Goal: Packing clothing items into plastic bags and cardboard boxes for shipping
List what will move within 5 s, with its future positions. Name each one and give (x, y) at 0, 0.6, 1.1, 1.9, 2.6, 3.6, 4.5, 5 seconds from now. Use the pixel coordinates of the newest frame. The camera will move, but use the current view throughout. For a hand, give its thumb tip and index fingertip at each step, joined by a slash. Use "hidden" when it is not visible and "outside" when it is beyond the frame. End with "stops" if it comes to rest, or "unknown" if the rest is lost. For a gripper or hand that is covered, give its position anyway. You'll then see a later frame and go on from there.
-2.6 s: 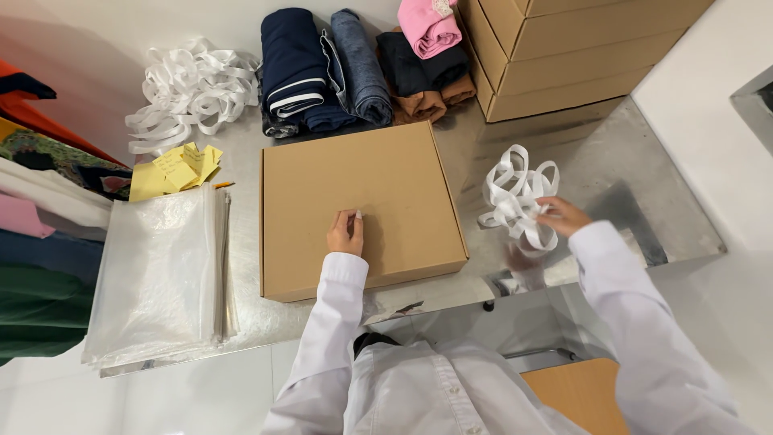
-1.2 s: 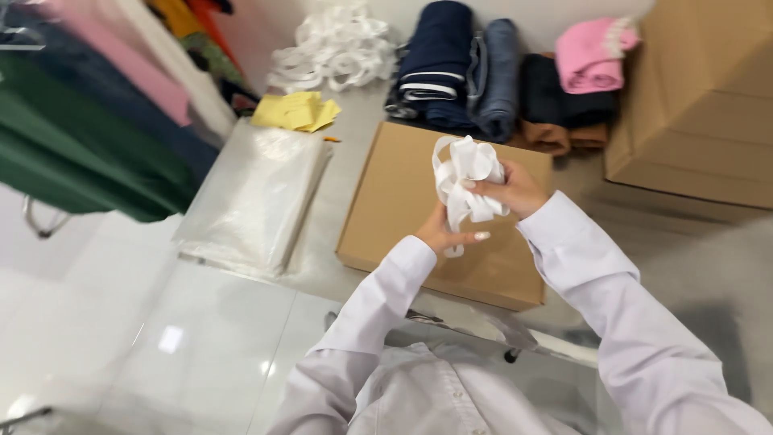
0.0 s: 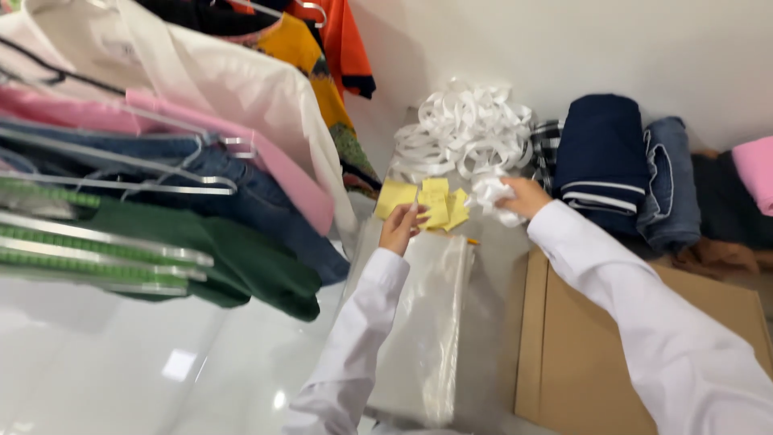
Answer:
white ribbon bundle: (493, 197) (502, 132) hidden hidden hidden hidden hidden hidden
brown cardboard mailer box: (628, 356) (628, 356) (628, 356) (628, 356) (658, 347) (648, 355) (650, 360) (724, 411)
left hand: (416, 206)/(420, 207) (399, 221)/(407, 222) (411, 235)/(419, 234) (493, 326)/(489, 323) (511, 371)/(504, 370) (499, 374)/(476, 370) (495, 384)/(481, 382) (550, 397)/(515, 413)
right hand: (496, 201)/(495, 182) (518, 136)/(517, 126) (551, 202)/(546, 190) (767, 409)/outside outside outside outside outside

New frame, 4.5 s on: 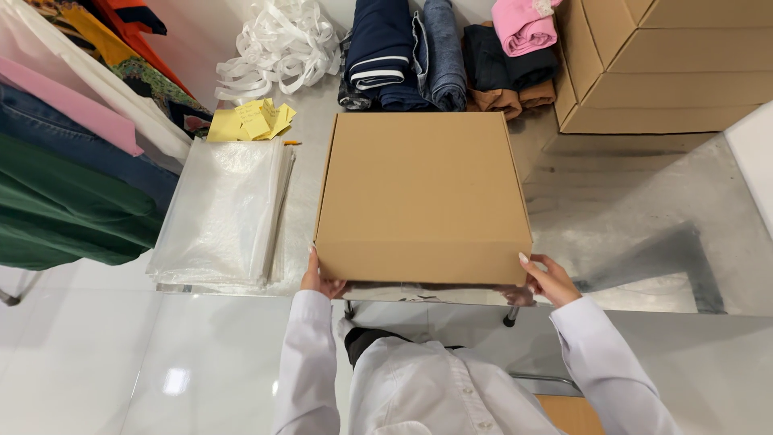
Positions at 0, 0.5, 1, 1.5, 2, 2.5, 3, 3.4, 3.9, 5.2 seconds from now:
brown cardboard mailer box: (423, 191) (426, 192) (423, 154) (424, 122) (422, 133) stops
clear plastic bag with rolled beige garment: hidden hidden (411, 165) (411, 165) (411, 165) (411, 165) (423, 183) (428, 188) (440, 177) (592, 186)
left hand: (314, 244)/(325, 257) (309, 219)/(325, 258) (251, 110)/(310, 135) (298, 87)/(325, 92) (345, 169)/(360, 173) (383, 195)/(366, 181) (384, 209)/(356, 192) (393, 210)/(373, 224) (385, 193)/(381, 215) (369, 190)/(382, 210)
right hand: (519, 256)/(526, 258) (540, 249)/(542, 270) (616, 85)/(604, 99) (556, 90)/(549, 82) (507, 173)/(506, 168) (465, 202)/(489, 187) (487, 200)/(493, 214) (498, 197)/(491, 193) (445, 187)/(447, 181) (590, 197)/(598, 195)

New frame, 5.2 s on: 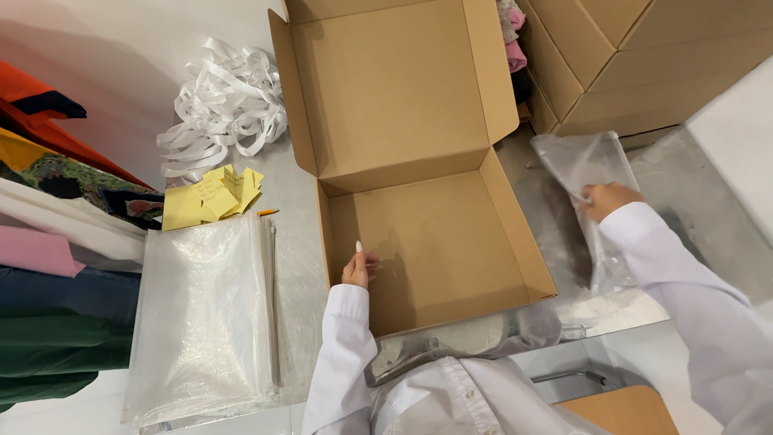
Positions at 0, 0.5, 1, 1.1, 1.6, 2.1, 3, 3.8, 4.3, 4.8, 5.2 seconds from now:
brown cardboard mailer box: (411, 184) (411, 184) (412, 178) (412, 180) (415, 181) (418, 184) (431, 189) (415, 167) (415, 222) stops
left hand: (358, 244)/(376, 260) (349, 230)/(356, 243) (319, 132)/(300, 147) (319, 126)/(299, 140) (303, 154)/(300, 149) (325, 173)/(317, 168) (254, 80)/(230, 31) (223, 90)/(220, 52) (242, 230)/(249, 197) (300, 291)/(298, 279) (296, 309)/(323, 289)
right hand: (581, 206)/(586, 201) (531, 169)/(529, 169) (498, 190)/(504, 174) (498, 191)/(502, 176) (497, 188)/(511, 169) (493, 171)/(507, 146) (622, 32)/outside outside (598, 165)/(574, 182) (553, 250)/(543, 242) (547, 252)/(516, 253)

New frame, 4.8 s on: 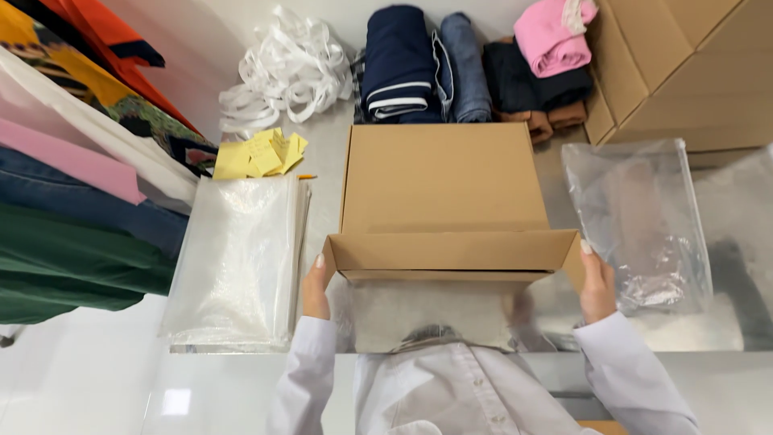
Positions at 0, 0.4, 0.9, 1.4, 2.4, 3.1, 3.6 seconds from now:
brown cardboard mailer box: (442, 203) (443, 203) (442, 214) (443, 213) (443, 202) (422, 150) outside
left hand: (328, 251)/(328, 242) (322, 269)/(349, 257) (364, 258)/(339, 240) (360, 257)/(341, 245) (362, 252)/(344, 255) (322, 254)/(326, 243) (346, 73)/(349, 56)
right hand: (589, 259)/(580, 250) (583, 260)/(548, 257) (521, 269)/(543, 236) (514, 267)/(544, 230) (502, 286)/(542, 256) (554, 222)/(567, 193) (738, 27)/outside

